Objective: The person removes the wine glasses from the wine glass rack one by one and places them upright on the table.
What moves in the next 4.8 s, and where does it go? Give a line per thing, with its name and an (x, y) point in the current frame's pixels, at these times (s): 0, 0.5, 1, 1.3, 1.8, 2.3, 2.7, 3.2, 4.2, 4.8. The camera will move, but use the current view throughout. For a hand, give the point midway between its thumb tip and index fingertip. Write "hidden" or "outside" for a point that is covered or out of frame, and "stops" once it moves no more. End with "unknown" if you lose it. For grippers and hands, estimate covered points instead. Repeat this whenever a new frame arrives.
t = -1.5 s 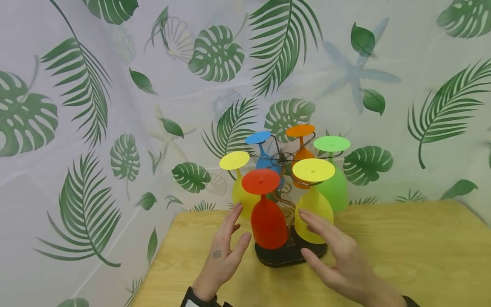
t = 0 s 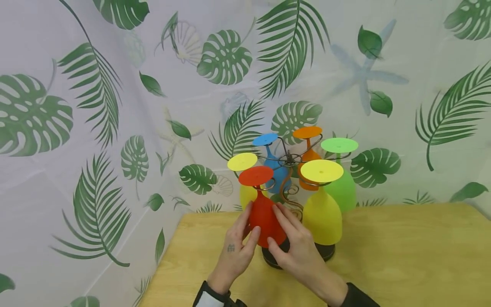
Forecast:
red plastic wine glass: (263, 211) (271, 209) (279, 209) (281, 213) (278, 222) (274, 227) (273, 231) (276, 239) (281, 256) (279, 259)
left hand: (265, 207) (271, 205) (279, 205) (279, 209) (278, 217) (276, 222) (275, 226) (278, 234) (282, 244) (277, 243)
right hand: (276, 216) (281, 214) (289, 214) (290, 220) (289, 230) (286, 237) (287, 242) (291, 250) (306, 250) (298, 260)

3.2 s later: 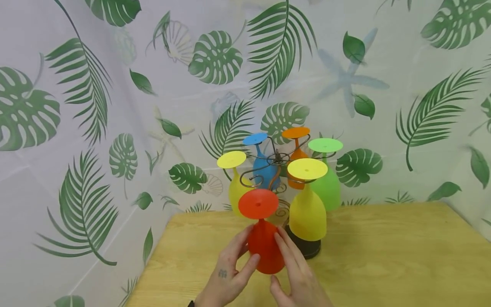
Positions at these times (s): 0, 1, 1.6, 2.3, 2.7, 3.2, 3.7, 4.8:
red plastic wine glass: (264, 235) (269, 252) (267, 255) (268, 259) (267, 261) (269, 262) (267, 262) (264, 267)
left hand: (266, 230) (269, 240) (265, 239) (264, 238) (262, 234) (263, 235) (261, 250) (259, 251)
right hand: (278, 246) (292, 245) (285, 255) (276, 264) (276, 260) (278, 255) (274, 254) (272, 255)

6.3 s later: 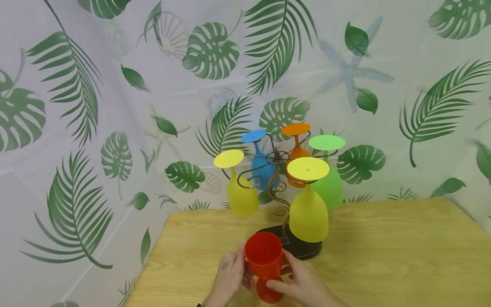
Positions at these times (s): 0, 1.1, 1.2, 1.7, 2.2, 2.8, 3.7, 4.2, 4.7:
yellow plastic wine glass: (308, 206) (308, 206) (308, 206) (312, 210) (304, 215) (296, 211) (297, 205) (305, 203) (314, 205)
left hand: (258, 245) (298, 207) (300, 207) (303, 210) (298, 212) (292, 210) (294, 204) (302, 202) (310, 203)
right hand: (276, 256) (313, 200) (313, 201) (315, 204) (309, 208) (302, 203) (302, 198) (310, 196) (320, 199)

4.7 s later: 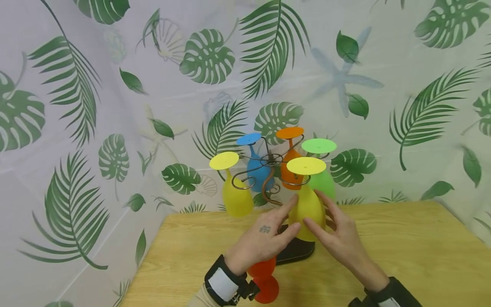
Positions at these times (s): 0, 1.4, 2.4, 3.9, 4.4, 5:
yellow plastic wine glass: (307, 206) (315, 222) (315, 236) (318, 257) (318, 261) (315, 265)
left hand: (302, 204) (310, 221) (308, 236) (308, 259) (309, 260) (301, 244)
right hand: (312, 199) (320, 219) (320, 231) (333, 235) (321, 252) (319, 253)

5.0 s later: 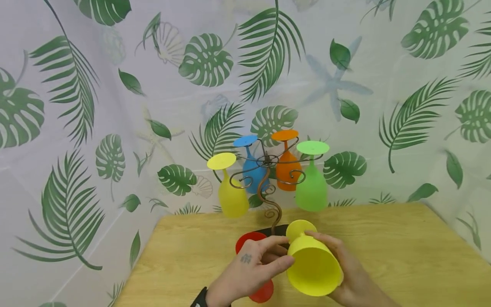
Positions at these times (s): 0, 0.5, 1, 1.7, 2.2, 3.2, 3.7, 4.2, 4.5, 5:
yellow plastic wine glass: (311, 260) (307, 255) (300, 259) (294, 260) stops
left hand: (297, 241) (296, 234) (294, 242) (288, 239) (286, 243) (285, 241) (280, 227) (290, 211) (302, 203) (309, 190)
right hand: (314, 250) (308, 247) (304, 247) (298, 246) (297, 246) (299, 246) (323, 228) (335, 199) (329, 186) (319, 180)

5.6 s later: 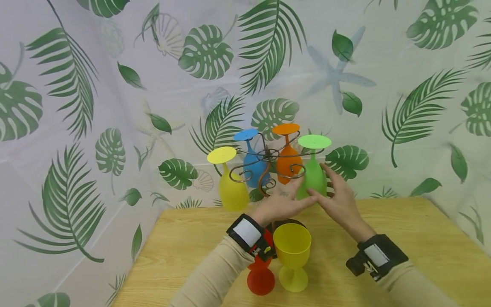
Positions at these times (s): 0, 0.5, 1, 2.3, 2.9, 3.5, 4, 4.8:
green plastic wine glass: (313, 175) (317, 176) (315, 180) (306, 174) (317, 173) (325, 177) (330, 183) (330, 199)
left hand: (315, 180) (317, 184) (314, 188) (311, 181) (320, 181) (326, 185) (327, 188) (330, 190)
right hand: (317, 174) (321, 177) (319, 180) (311, 172) (321, 173) (329, 177) (334, 182) (336, 197)

